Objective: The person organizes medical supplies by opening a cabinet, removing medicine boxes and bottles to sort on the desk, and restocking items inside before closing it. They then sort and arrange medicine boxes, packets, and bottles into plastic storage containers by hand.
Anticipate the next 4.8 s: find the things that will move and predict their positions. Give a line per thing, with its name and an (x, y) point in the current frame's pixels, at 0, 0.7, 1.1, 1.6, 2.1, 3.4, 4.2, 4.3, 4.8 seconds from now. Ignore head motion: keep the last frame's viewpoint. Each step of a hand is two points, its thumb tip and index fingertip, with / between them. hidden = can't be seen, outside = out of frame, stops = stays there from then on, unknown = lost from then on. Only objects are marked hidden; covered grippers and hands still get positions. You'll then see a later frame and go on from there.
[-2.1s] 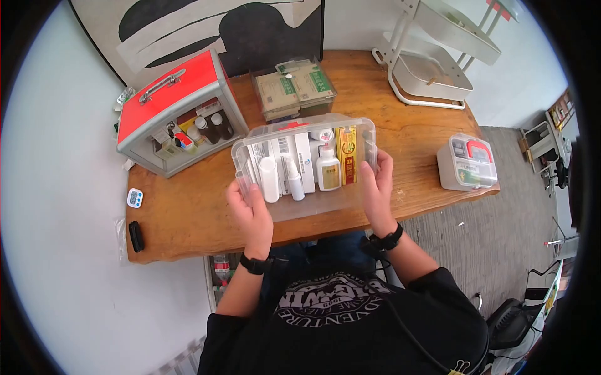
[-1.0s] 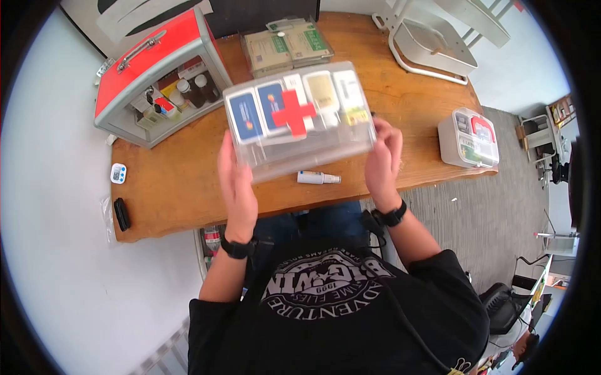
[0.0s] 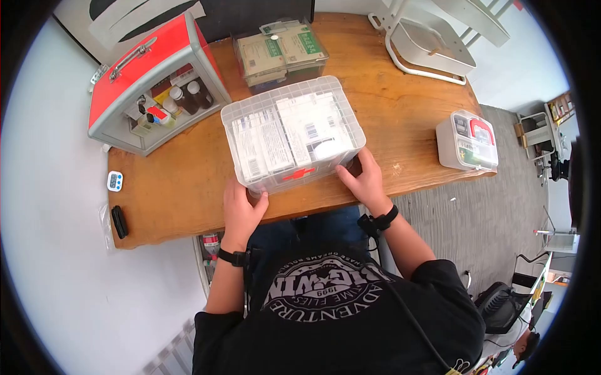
clear plastic bin with red cross: (293, 134) (292, 146) (295, 136) (296, 138) (335, 79) (378, 95) stops
white medicine box with dark blue picture panel: (247, 148) (246, 161) (246, 161) (246, 161) (246, 161) (246, 161) (221, 158) (216, 159) (196, 181)
white medicine box with dark blue picture panel: (272, 141) (272, 158) (272, 158) (272, 158) (272, 158) (272, 158) (253, 161) (241, 161) (224, 188)
flat white medicine box with blue stripe: (293, 131) (291, 147) stops
small white box with blue band and barcode: (313, 122) (312, 136) stops
green and white medicine box: (334, 118) (338, 142) stops
white bottle with tan label: (327, 149) (323, 174) stops
left hand: (262, 192)/(251, 177) (258, 203)/(248, 188) (253, 203)/(241, 184) (249, 210)/(234, 187) (239, 185)/(208, 128) (283, 194)/(256, 161) (244, 185)/(227, 167) (229, 185)/(215, 170) (188, 206)/(206, 188)
right hand: (338, 168)/(349, 144) (340, 185)/(348, 162) (344, 182)/(353, 160) (353, 183)/(364, 160) (408, 179)/(466, 140) (398, 161)/(399, 149) (311, 226)/(305, 216) (311, 224)/(305, 215) (302, 230)/(297, 209)

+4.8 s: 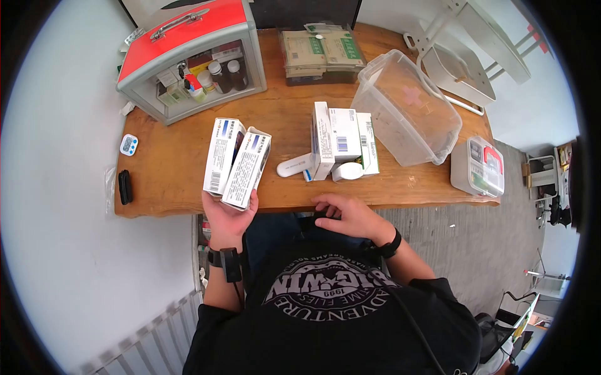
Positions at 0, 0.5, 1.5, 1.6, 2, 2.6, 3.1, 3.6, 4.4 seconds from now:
white medicine box with dark blue picture panel: (223, 156) (226, 154) (230, 156) (230, 156) (230, 156) (230, 156) (224, 155) (243, 142) (222, 169)
white medicine box with dark blue picture panel: (247, 169) (243, 180) (249, 193) (254, 195) (262, 193) (254, 182) (246, 162) (255, 125) (231, 147)
left hand: (206, 181)/(229, 166) (209, 187)/(219, 187) (250, 224)/(229, 208) (250, 226)/(228, 210) (255, 228)/(239, 216) (249, 217)/(225, 202) (229, 194)/(199, 178) (265, 186)/(256, 172) (190, 180)/(202, 157)
right hand: (320, 222)/(316, 201) (263, 222)/(261, 172) (258, 180)/(256, 151) (262, 182)/(259, 157) (271, 177)/(273, 157) (264, 188)/(269, 145) (259, 168)/(274, 126) (253, 171)/(261, 121) (246, 184)/(223, 142)

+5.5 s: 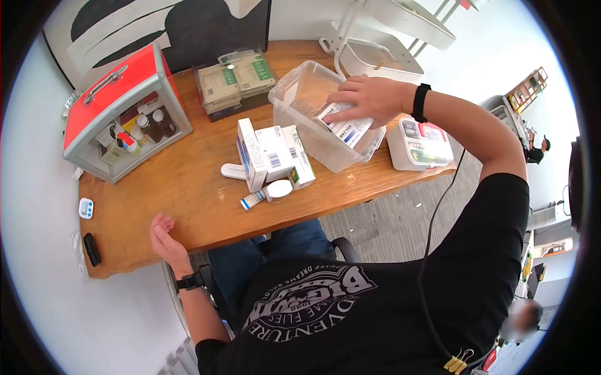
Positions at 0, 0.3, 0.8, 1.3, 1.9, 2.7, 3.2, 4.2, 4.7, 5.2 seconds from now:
white medicine box with dark blue picture panel: (344, 128) (345, 130) (339, 144) (336, 133) stops
white medicine box with dark blue picture panel: (353, 120) (356, 127) (349, 138) stops
flat white medicine box with blue stripe: (251, 155) (251, 155) (251, 155) (251, 155) (251, 155) (234, 140) (210, 161) (318, 119) (322, 117) (323, 114)
small white box with blue band and barcode: (274, 151) (274, 151) (274, 151) (274, 151) (268, 147) (259, 142) (258, 151) (257, 170) stops
left hand: (155, 226)/(160, 213) (158, 224)/(164, 212) (158, 224)/(164, 212) (161, 222)/(166, 213) (168, 218)/(172, 212) (179, 215)/(180, 212) (205, 185)/(208, 170) (326, 124)/(316, 114) (328, 136)/(321, 127) (323, 134)/(317, 124)
right hand: (368, 125)/(325, 122) (369, 126)/(327, 122) (359, 149)/(318, 133) (358, 142)/(319, 121) (247, 172)/(260, 123) (241, 186)/(236, 160) (254, 169)/(246, 139) (380, 161)/(379, 150) (360, 152)/(358, 139) (361, 152)/(357, 140)

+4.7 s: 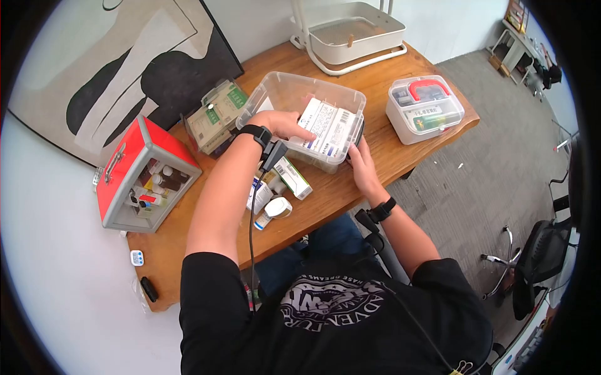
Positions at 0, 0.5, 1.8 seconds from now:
left hand: (314, 139)/(311, 129) (308, 139)/(305, 129) (230, 176)/(227, 165)

